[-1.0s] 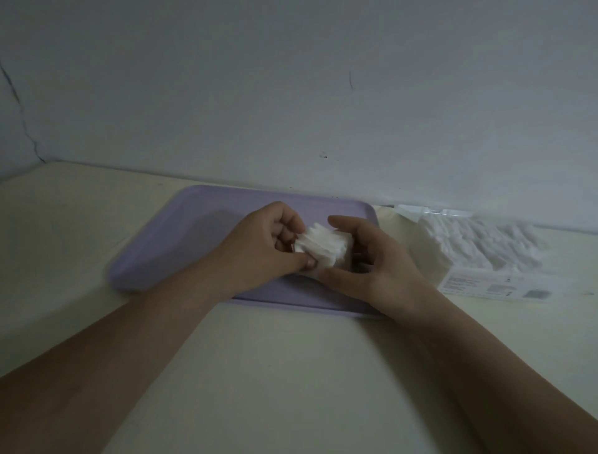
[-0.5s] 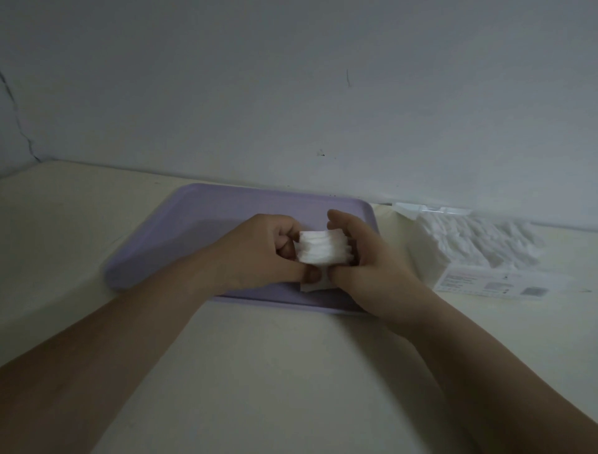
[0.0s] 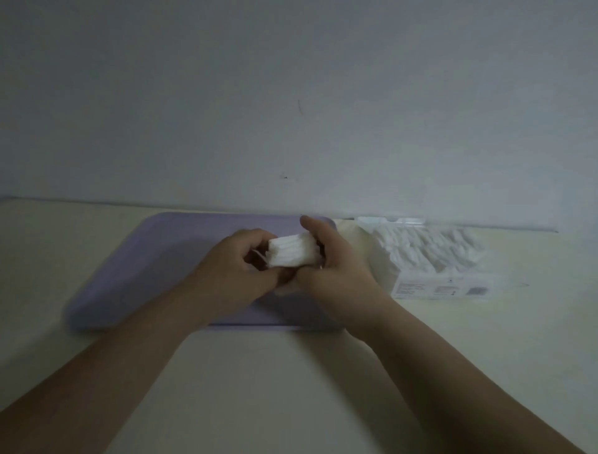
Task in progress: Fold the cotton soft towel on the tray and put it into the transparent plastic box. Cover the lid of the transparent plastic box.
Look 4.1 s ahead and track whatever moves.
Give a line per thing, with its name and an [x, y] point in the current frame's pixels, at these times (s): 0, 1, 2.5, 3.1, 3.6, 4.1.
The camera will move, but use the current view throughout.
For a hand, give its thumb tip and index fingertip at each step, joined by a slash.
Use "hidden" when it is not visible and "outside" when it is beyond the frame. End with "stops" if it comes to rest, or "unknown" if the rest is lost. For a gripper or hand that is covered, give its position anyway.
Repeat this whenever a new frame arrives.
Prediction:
folded white cotton towels: [293, 256] [529, 217] [478, 248] hidden hidden hidden
transparent plastic box with hinged lid: [430, 260] [430, 260] [430, 260] [430, 260] [419, 263] [416, 257]
left hand: [297, 276]/[286, 252] [444, 239]/[453, 231] [448, 259]/[461, 263] [376, 210]/[379, 204] [370, 235]/[375, 222] [365, 234]/[370, 227]
right hand: [299, 275]/[305, 219] [535, 212]/[534, 222] [475, 246]/[499, 260] [485, 230]/[485, 239] [482, 242]/[466, 243] [477, 233]/[450, 257]

